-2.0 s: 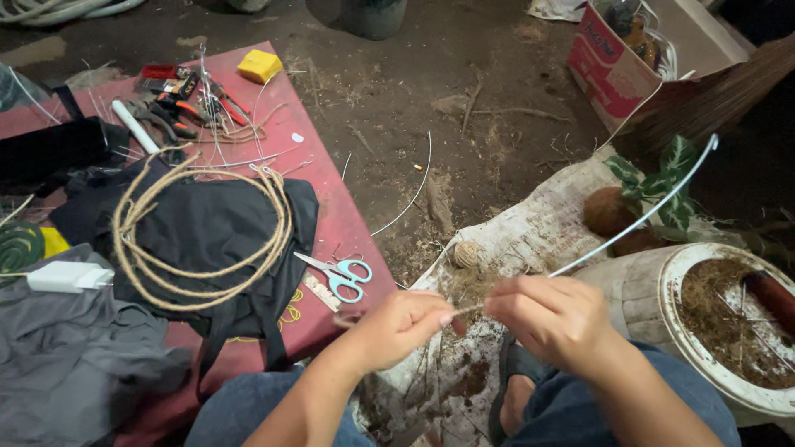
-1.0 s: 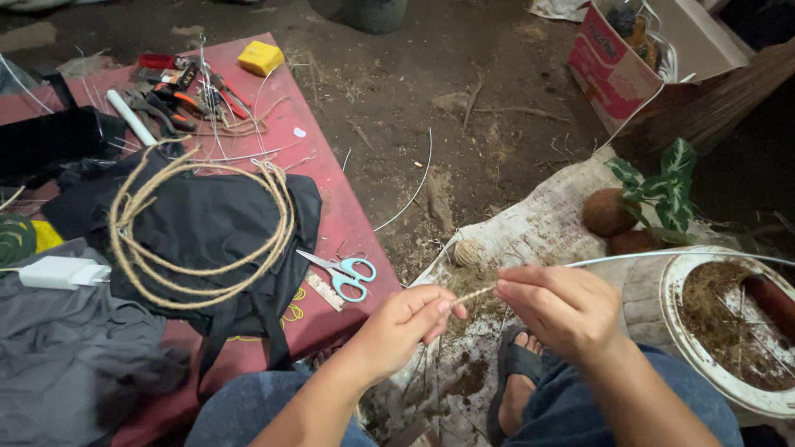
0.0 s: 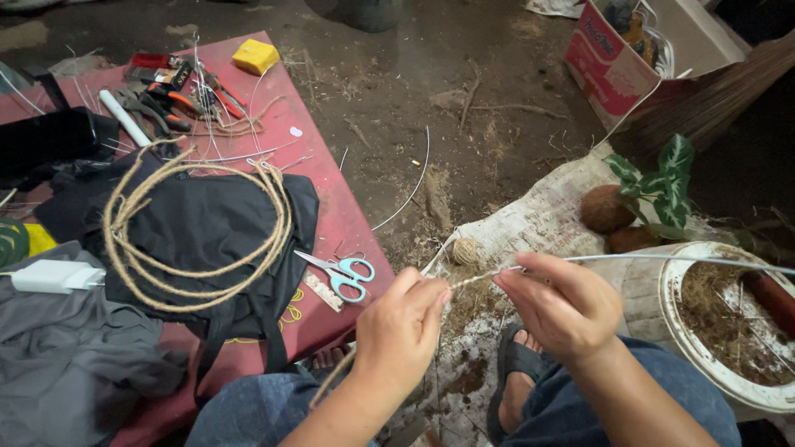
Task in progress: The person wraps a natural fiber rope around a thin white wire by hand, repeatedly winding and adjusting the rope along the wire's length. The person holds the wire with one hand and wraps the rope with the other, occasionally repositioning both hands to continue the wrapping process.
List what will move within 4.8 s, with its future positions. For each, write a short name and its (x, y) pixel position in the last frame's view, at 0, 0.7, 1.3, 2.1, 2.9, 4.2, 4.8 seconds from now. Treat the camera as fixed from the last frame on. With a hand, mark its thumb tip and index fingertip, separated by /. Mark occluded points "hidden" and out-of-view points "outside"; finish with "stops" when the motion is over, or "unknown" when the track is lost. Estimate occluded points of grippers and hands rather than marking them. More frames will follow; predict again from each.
thin white wire: (565, 260) (509, 260) (532, 264) (567, 294) (479, 315) (515, 346) (533, 345)
tan jute twine strand: (470, 282) (454, 288) (458, 293) (455, 306) (464, 316) (386, 309) (402, 330)
left hand: (444, 295)/(446, 292) (444, 298)/(458, 276) (443, 305)/(450, 290) (457, 317)/(454, 293) (439, 326)/(431, 322) (495, 349)/(497, 339) (518, 353)/(506, 354)
right hand: (503, 278)/(511, 275) (481, 299)/(479, 291) (473, 296)/(471, 279) (473, 313)/(476, 306) (493, 321)/(495, 308) (517, 356)/(532, 356) (538, 357)/(543, 349)

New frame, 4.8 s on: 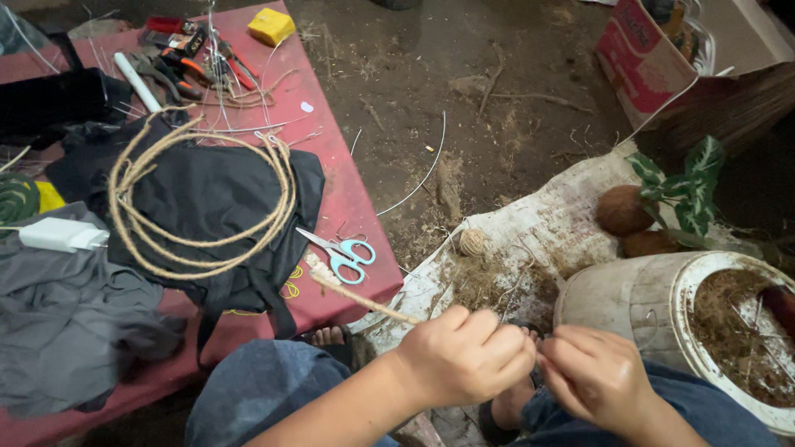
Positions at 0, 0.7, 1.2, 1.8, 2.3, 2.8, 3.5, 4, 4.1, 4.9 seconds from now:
thin white wire: (537, 344) (557, 348) (542, 339) (526, 342) (515, 352) (506, 358) (496, 366) (505, 359) (507, 354) (522, 310)
tan jute twine strand: (404, 318) (508, 345) (494, 331) (488, 334) (490, 349) (496, 358) (492, 367) (360, 350) (360, 348) (485, 327)
left hand: (520, 351)/(508, 350) (448, 359)/(460, 325) (442, 330)/(437, 319) (457, 338)/(444, 325) (471, 347)/(454, 342) (482, 360)/(472, 354) (474, 371)/(474, 368) (491, 381)/(499, 354) (493, 379)/(503, 359) (471, 332)/(467, 326)
right hand: (540, 356)/(546, 348) (571, 353)/(588, 357) (556, 342)/(577, 351) (535, 348)/(559, 355) (523, 358)/(558, 364) (511, 367)/(541, 368) (499, 372)/(538, 376) (505, 365)/(531, 364) (506, 363)/(534, 361) (532, 342)/(567, 310)

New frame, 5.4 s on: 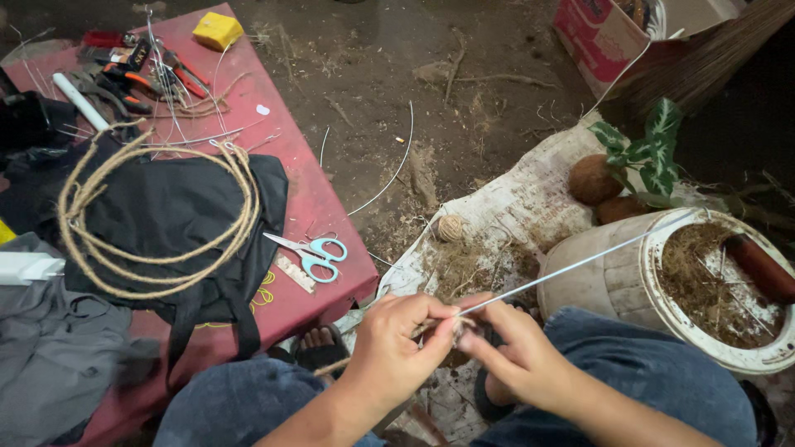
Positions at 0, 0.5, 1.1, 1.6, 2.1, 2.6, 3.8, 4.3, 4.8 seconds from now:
thin white wire: (497, 299) (499, 304) (461, 309) (450, 283) (435, 286) (479, 294) (459, 307) (466, 271) (458, 259)
tan jute twine strand: (460, 322) (464, 319) (459, 308) (469, 270) (448, 268) (434, 307) (450, 292) (439, 274) (434, 263)
left hand: (452, 322)/(446, 317) (454, 323)/(459, 308) (462, 322)/(446, 326) (399, 307)/(388, 313) (375, 309)/(364, 311) (432, 310)/(423, 313) (439, 319)/(429, 322) (417, 299)/(410, 306) (405, 290)/(402, 294)
right hand: (464, 340)/(456, 314) (472, 350)/(477, 348) (470, 306)/(475, 300) (544, 239)/(541, 231) (572, 223)/(575, 209) (441, 305)/(432, 304) (467, 276)/(465, 267) (469, 325)/(458, 281) (444, 328)/(431, 283)

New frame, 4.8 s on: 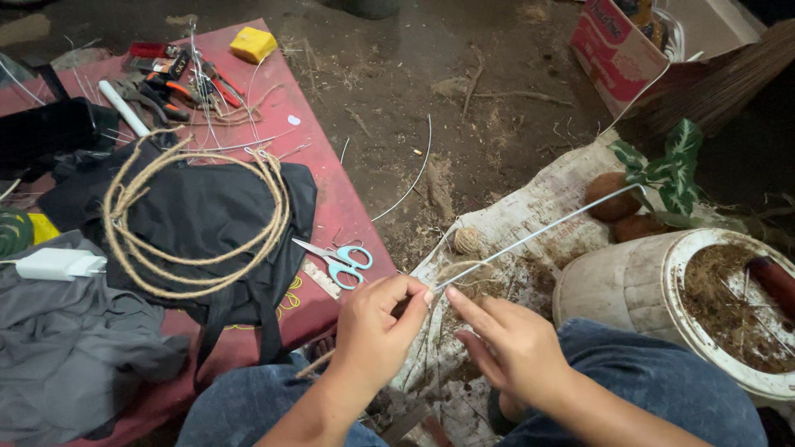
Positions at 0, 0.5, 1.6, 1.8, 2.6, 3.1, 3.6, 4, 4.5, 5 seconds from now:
thin white wire: (478, 264) (485, 286) (449, 258) (476, 270) (472, 297) (459, 316) (475, 319) (470, 291) (470, 284) (459, 312)
tan jute twine strand: (455, 268) (453, 287) (423, 303) (431, 302) (447, 306) (457, 312) (467, 311) (476, 281) (573, 227) (447, 301)
left hand: (426, 294)/(422, 298) (435, 306)/(435, 316) (400, 295)/(400, 293) (423, 303)/(423, 306) (447, 312)/(438, 309) (457, 328)/(445, 323) (461, 332)/(461, 321) (419, 310)/(415, 311) (423, 303)/(417, 305) (442, 321)/(433, 320)
right hand: (461, 333)/(450, 288) (455, 322)/(456, 284) (471, 359)/(458, 303) (459, 327)/(453, 271) (460, 313)/(471, 307) (461, 309)/(474, 299) (469, 306)/(470, 298) (515, 269)/(509, 261) (439, 346)/(439, 311) (463, 299)/(467, 294)

